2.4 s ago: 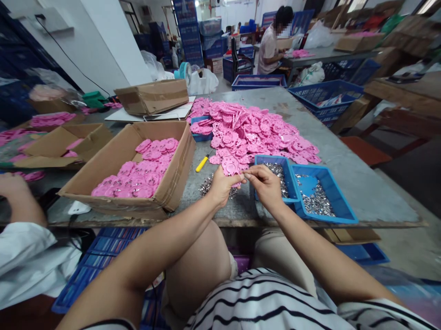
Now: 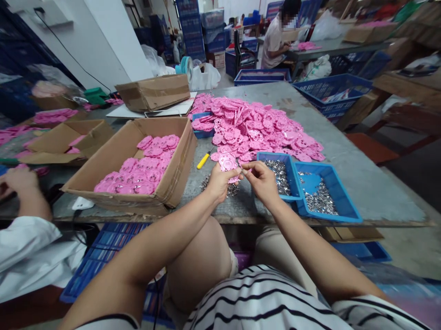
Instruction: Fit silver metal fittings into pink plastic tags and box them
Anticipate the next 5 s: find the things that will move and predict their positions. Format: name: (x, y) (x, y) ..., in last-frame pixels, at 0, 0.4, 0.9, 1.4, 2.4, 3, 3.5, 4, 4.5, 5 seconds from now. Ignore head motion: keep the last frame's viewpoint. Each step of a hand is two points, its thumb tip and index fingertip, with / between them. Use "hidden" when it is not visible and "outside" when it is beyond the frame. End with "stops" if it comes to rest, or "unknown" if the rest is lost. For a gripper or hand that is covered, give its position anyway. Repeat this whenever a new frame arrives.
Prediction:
pink plastic tag: (229, 165) (230, 164) (227, 163) (235, 167) (240, 173) (241, 172) (240, 169) (199, 132) hidden hidden
left hand: (248, 170)/(234, 162) (249, 171)/(235, 161) (244, 171)/(232, 160) (241, 172)/(239, 159) (241, 173)/(247, 159) (244, 178)/(247, 162) (248, 175)/(243, 163) (200, 133)/(201, 121) unknown
right hand: (242, 169)/(241, 171) (245, 170)/(242, 173) (244, 169)/(242, 171) (244, 166)/(246, 171) (245, 171)/(249, 178) (244, 173)/(248, 177) (258, 162)/(257, 169) (244, 204)/(248, 210) unknown

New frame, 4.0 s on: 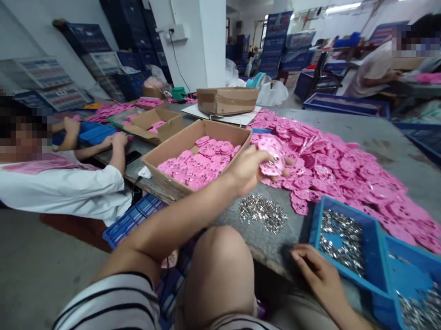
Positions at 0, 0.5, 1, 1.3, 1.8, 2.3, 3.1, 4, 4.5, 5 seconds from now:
pink plastic tag: (300, 201) (300, 201) (300, 201) (300, 201) (300, 201) (300, 201) (312, 218) (279, 193) (282, 195) (291, 203)
small blue tray of silver fittings: (345, 243) (345, 243) (345, 243) (345, 243) (345, 243) (345, 243) (411, 268) (384, 255) stops

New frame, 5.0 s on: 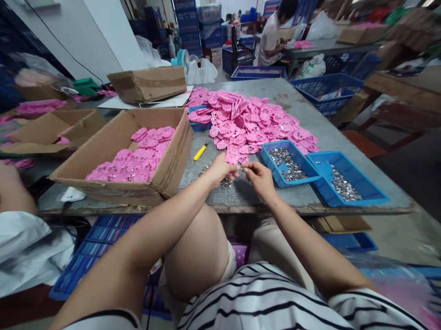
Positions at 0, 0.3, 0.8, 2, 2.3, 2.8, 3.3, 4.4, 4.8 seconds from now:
pink plastic tag: (234, 157) (230, 156) (232, 152) (232, 141) (232, 141) (232, 141) (233, 142) (238, 158) (237, 158)
left hand: (241, 169)/(236, 160) (239, 166)/(234, 158) (228, 137)/(243, 139) (232, 140)/(234, 126) (231, 141)/(234, 126) (231, 139)/(237, 127) (229, 139)/(242, 130) (239, 157)/(241, 151) (237, 156)/(241, 150)
right hand: (242, 169)/(241, 169) (240, 167)/(241, 165) (244, 150)/(248, 155) (237, 147)/(240, 153) (237, 146)/(238, 152) (236, 146)/(238, 153) (233, 148)/(237, 155) (286, 171)/(285, 172) (309, 155)/(308, 158)

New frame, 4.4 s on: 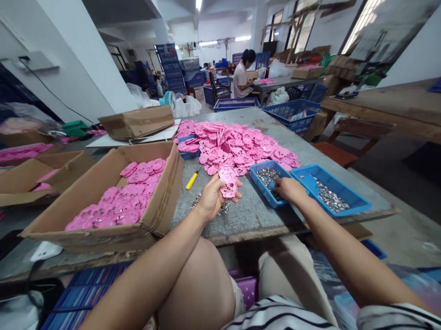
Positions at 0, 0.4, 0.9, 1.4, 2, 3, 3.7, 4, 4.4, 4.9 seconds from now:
left hand: (229, 183)/(230, 176) (227, 182)/(230, 175) (227, 182)/(230, 176) (239, 189)/(231, 178) (237, 185)/(227, 175) (213, 166)/(237, 169) (217, 165)/(240, 169) (218, 167)/(243, 172) (216, 166)/(241, 168) (239, 181)/(229, 174)
right hand: (275, 188)/(275, 190) (292, 171)/(291, 173) (286, 171)/(287, 174) (232, 178)/(243, 182) (227, 179)/(239, 184) (233, 183)/(236, 189) (235, 185)/(237, 191) (235, 185)/(238, 190) (236, 182)/(239, 188) (237, 179)/(241, 185)

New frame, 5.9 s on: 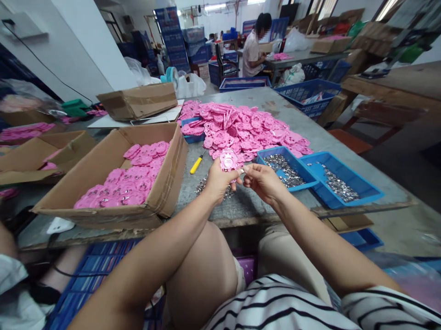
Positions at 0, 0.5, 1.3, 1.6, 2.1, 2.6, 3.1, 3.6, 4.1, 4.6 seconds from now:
left hand: (251, 167)/(233, 161) (252, 168)/(233, 162) (228, 149)/(240, 158) (223, 149)/(245, 156) (224, 149)/(244, 153) (225, 149)/(244, 151) (234, 161)/(236, 156) (242, 173)/(237, 158) (247, 172)/(236, 161) (247, 171)/(232, 161)
right hand: (242, 168)/(244, 175) (244, 172)/(248, 177) (240, 168)/(247, 174) (241, 169)/(244, 176) (241, 168)/(244, 175) (240, 167)/(242, 173) (241, 162)/(246, 165) (243, 162)/(250, 168) (243, 165)/(248, 171) (236, 165)/(244, 171)

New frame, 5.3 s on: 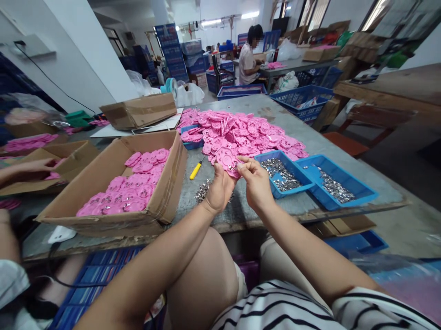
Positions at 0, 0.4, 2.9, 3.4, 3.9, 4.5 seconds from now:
pink plastic tag: (229, 164) (229, 164) hidden hidden (229, 168) (230, 173)

